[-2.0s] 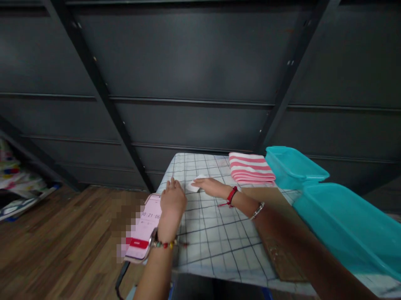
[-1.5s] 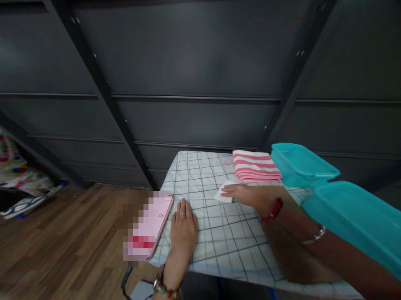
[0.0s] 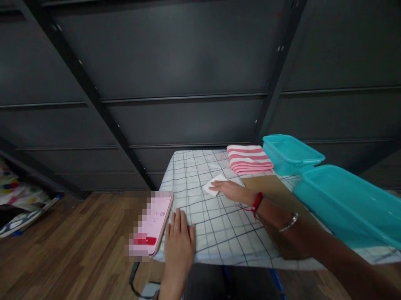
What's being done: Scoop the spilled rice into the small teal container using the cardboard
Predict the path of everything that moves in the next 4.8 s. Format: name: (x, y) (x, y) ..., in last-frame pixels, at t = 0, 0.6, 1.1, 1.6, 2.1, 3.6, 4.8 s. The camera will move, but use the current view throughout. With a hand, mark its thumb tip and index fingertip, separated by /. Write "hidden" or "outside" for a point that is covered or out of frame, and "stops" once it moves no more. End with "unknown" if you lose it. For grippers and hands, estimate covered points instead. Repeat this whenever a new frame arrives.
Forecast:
white paper tissue: (215, 185) (189, 193) (188, 200) (202, 163) (219, 222) (223, 175) (198, 175)
left hand: (189, 224)/(183, 210) (190, 228)/(181, 215) (189, 229)/(178, 212) (191, 228)/(181, 213) (192, 226)/(180, 213) (199, 221)/(194, 206) (207, 211)/(197, 196)
right hand: (224, 196)/(208, 196) (196, 194)/(184, 201) (193, 204)/(182, 212) (206, 168)/(194, 167) (224, 224)/(210, 227) (226, 181)/(213, 179) (198, 181)/(190, 177)

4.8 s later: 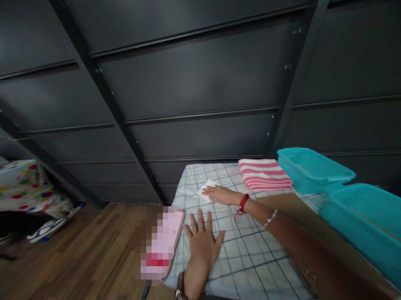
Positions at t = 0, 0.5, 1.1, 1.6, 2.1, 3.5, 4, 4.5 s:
white paper tissue: (208, 190) (195, 184) (217, 181) (243, 181) (248, 193) (280, 202) (275, 199) (275, 199)
left hand: (219, 231)/(208, 213) (220, 230)/(208, 212) (219, 231)/(207, 213) (229, 183)/(227, 175) (232, 193)/(235, 190) (261, 203)/(270, 203) (244, 184)/(248, 176) (212, 181)/(204, 175)
right hand: (209, 197)/(201, 192) (198, 189)/(189, 187) (218, 185)/(208, 184) (246, 184)/(238, 176) (253, 189)/(246, 184) unknown

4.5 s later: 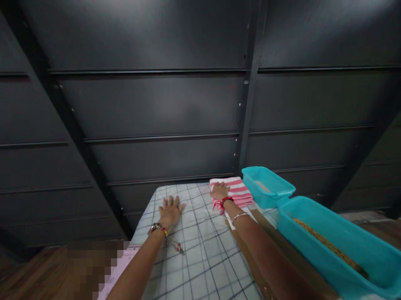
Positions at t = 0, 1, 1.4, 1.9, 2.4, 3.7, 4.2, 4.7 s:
pink and white striped towel: (231, 192) (204, 190) (198, 189) (203, 193) (191, 194) (207, 193) stops
left hand: (183, 203)/(177, 198) (167, 205)/(167, 198) (166, 204)/(166, 197) (165, 205)/(166, 198) (165, 205)/(166, 197) (170, 201)/(171, 192) (224, 191)/(220, 183) (223, 192)/(219, 186)
right hand: (210, 193)/(217, 183) (205, 199)/(194, 198) (199, 196)/(188, 193) (208, 202)/(194, 201) (194, 201)/(183, 198) (215, 196)/(212, 189) (224, 190)/(224, 184) unknown

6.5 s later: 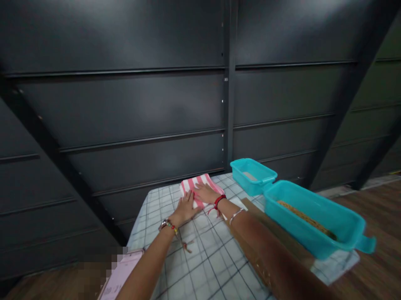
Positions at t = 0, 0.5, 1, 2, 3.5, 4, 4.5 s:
pink and white striped towel: hidden (210, 186) (214, 164) (213, 180) (196, 199) (192, 202) (185, 225)
left hand: (201, 206)/(194, 192) (194, 205)/(190, 195) (187, 204)/(185, 197) (169, 208)/(165, 202) unknown

